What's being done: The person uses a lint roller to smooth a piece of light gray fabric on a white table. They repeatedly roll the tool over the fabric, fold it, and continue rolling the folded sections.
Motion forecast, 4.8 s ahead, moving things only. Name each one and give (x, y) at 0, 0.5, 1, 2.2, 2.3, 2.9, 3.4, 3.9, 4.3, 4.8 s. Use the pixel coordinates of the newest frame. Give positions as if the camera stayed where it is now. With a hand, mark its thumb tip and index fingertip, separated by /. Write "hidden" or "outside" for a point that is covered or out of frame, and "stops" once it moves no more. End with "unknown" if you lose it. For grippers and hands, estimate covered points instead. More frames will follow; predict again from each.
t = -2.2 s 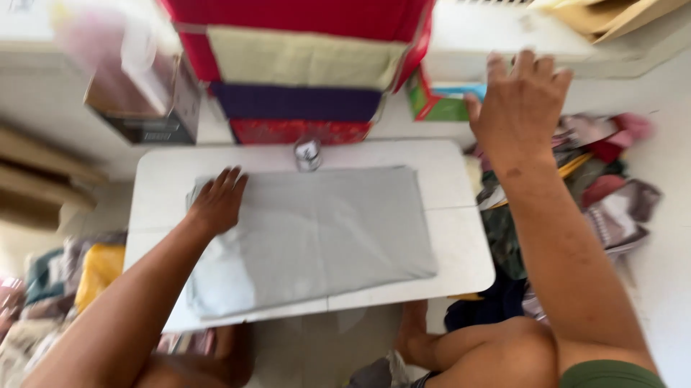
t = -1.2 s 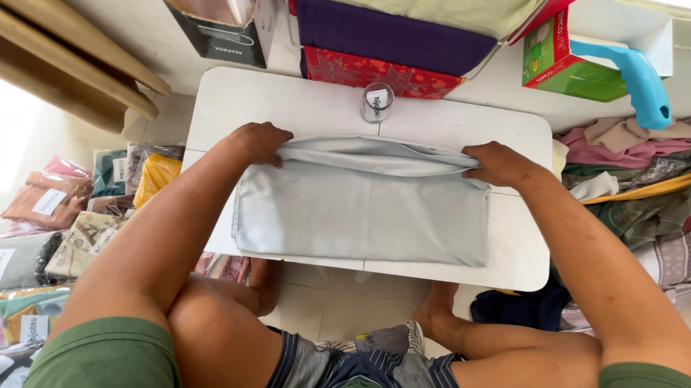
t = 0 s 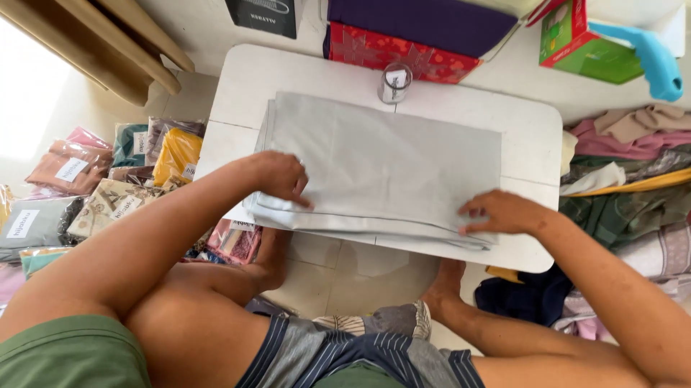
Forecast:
blue-handled lint roller: (632, 41) (632, 41) (632, 41) (632, 41) (632, 41) (632, 41) (632, 41) (624, 28) (428, 156) (449, 150)
left hand: (305, 208)/(293, 194) (295, 187)/(314, 141) (279, 211)/(283, 203) (293, 180)/(307, 149) (288, 198)/(311, 140) (273, 188)/(304, 124) (285, 174)/(292, 136) (284, 165)/(285, 152) (284, 173)/(301, 146) (282, 171)/(302, 143)
right hand: (465, 232)/(463, 217) (449, 197)/(451, 155) (427, 229)/(427, 220) (465, 176)/(465, 161) (463, 191)/(472, 145) (464, 227)/(470, 162) (614, 75)/(674, 72) (643, 85)/(662, 31) (462, 166)/(446, 149) (484, 159)/(469, 140)

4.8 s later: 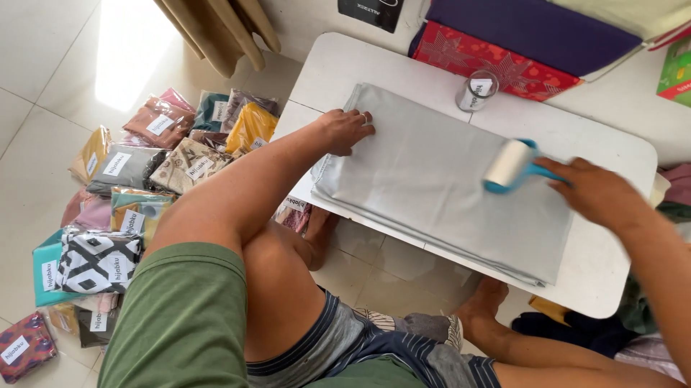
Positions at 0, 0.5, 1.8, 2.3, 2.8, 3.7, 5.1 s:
blue-handled lint roller: (517, 167) (544, 183) (381, 108) (461, 145) (554, 191) (558, 201) (359, 135)
left hand: (345, 152)/(369, 130) (346, 151)/(368, 129) (343, 129)/(351, 105) (340, 144)/(358, 115) (342, 139)/(350, 117) (337, 150)/(343, 139) (332, 117)/(334, 108)
right hand: (552, 184)/(540, 163) (588, 200)/(562, 178) (407, 117)/(392, 99) (497, 164)/(480, 141) (595, 208)/(576, 188) (601, 223)/(581, 200) (387, 146)/(368, 128)

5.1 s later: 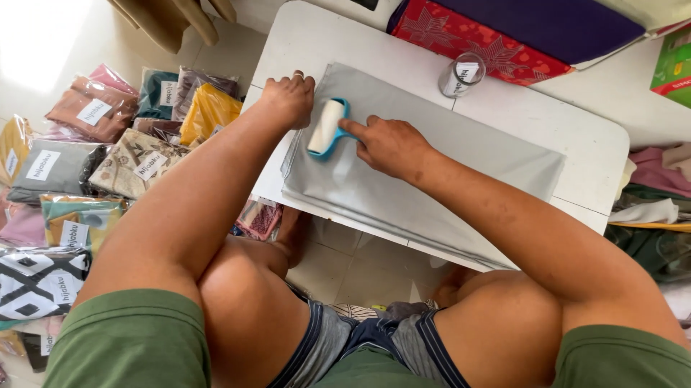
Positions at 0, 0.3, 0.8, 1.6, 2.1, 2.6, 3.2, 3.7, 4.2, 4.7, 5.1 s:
blue-handled lint roller: (333, 128) (371, 148) (527, 216) (527, 221) (416, 200) (308, 172) (355, 181) (475, 224) (524, 244) (517, 251) (555, 170)
left hand: (300, 105)/(302, 94) (310, 129)/(316, 123) (303, 127)/(313, 116) (304, 133)/(306, 114) (320, 122)/(325, 109) (309, 111)/(332, 102) (294, 163)/(342, 115) (281, 174)/(336, 109) (288, 167)/(342, 106) (311, 165)/(339, 106) (314, 158)/(335, 110)
right hand: (365, 142)/(342, 121) (399, 165)/(380, 143) (560, 233)/(544, 214) (554, 235)/(545, 218) (437, 209)/(427, 192) (337, 184)/(320, 162) (387, 199)/(365, 174) (516, 252)/(492, 224) (554, 277)/(541, 247) (544, 268)/(542, 259) (566, 196)/(567, 181)

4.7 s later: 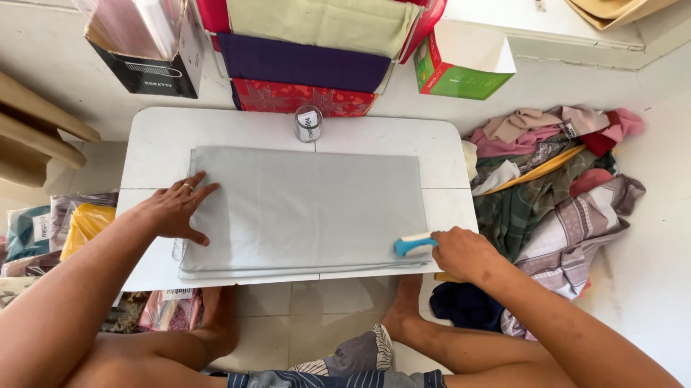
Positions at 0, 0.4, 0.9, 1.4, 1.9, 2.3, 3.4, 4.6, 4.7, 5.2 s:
blue-handled lint roller: (416, 244) (406, 168) (405, 211) (409, 228) (423, 205) (371, 171) (189, 180) (208, 242) (211, 219) (282, 228)
left hand: (207, 246)/(215, 185) (205, 239)/(212, 190) (202, 231)/(208, 189) (193, 227)/(198, 191) (192, 227)/(194, 195) (189, 222)/(195, 194) (165, 201)/(168, 192) (157, 205)/(162, 197) (156, 204)/(162, 192) (196, 260)/(211, 193)
right hand: (439, 248)/(438, 240) (421, 184)/(420, 172) (424, 210)/(428, 211) (429, 228)/(434, 226) (447, 200)/(442, 193) (397, 172)/(387, 160) (212, 177)/(201, 166) (222, 220)/(204, 221) (232, 201)/(217, 195) (312, 234)/(296, 219)

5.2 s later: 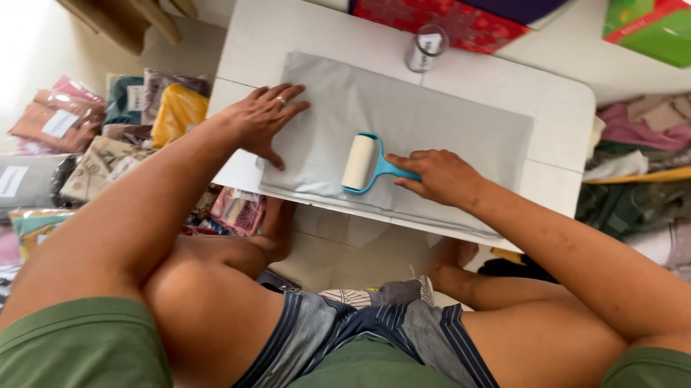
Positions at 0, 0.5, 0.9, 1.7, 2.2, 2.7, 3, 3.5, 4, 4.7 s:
blue-handled lint roller: (368, 164) (528, 210) (494, 230) (479, 229) (451, 173) (448, 157) (432, 240) (413, 120) (402, 197) (359, 144)
left hand: (277, 168)/(307, 104) (276, 171)/(304, 105) (288, 136)/(307, 99) (295, 133)/(306, 102) (299, 136)/(306, 108) (298, 131)/(305, 105) (301, 129)/(303, 105) (299, 124)/(298, 109) (288, 126)/(290, 113) (286, 121)/(289, 110)
right hand: (399, 180)/(385, 159) (568, 229)/(555, 209) (514, 254)/(516, 231) (479, 259)/(494, 241) (453, 203)/(466, 182) (444, 189)/(462, 169) (436, 280)/(451, 250) (411, 149)/(425, 130) (401, 238)/(418, 210) (356, 180)/(371, 153)

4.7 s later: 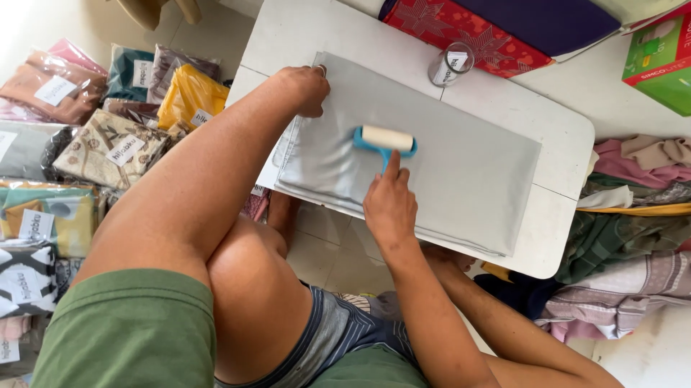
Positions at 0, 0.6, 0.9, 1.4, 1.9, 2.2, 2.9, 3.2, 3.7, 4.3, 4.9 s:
blue-handled lint roller: (385, 143) (377, 158) (371, 220) (348, 172) (399, 143) (348, 111) (335, 80) (370, 114) outside outside outside
left hand: (309, 110)/(312, 99) (305, 104)/(308, 98) (302, 96)/(307, 98) (302, 91)/(304, 93) (304, 80)/(306, 86) (307, 75)/(308, 77) (311, 77)/(311, 73) (309, 74)/(310, 68) (315, 110)/(322, 92) (327, 93)/(334, 80) (331, 81)/(368, 62)
right hand: (378, 179)/(396, 154) (371, 195)/(390, 167) (383, 260)/(390, 227) (372, 186)/(367, 166) (426, 154)/(423, 134) (377, 119)/(367, 103) (362, 92)/(351, 74) (403, 129)/(392, 102) outside outside (513, 162)/(518, 132)

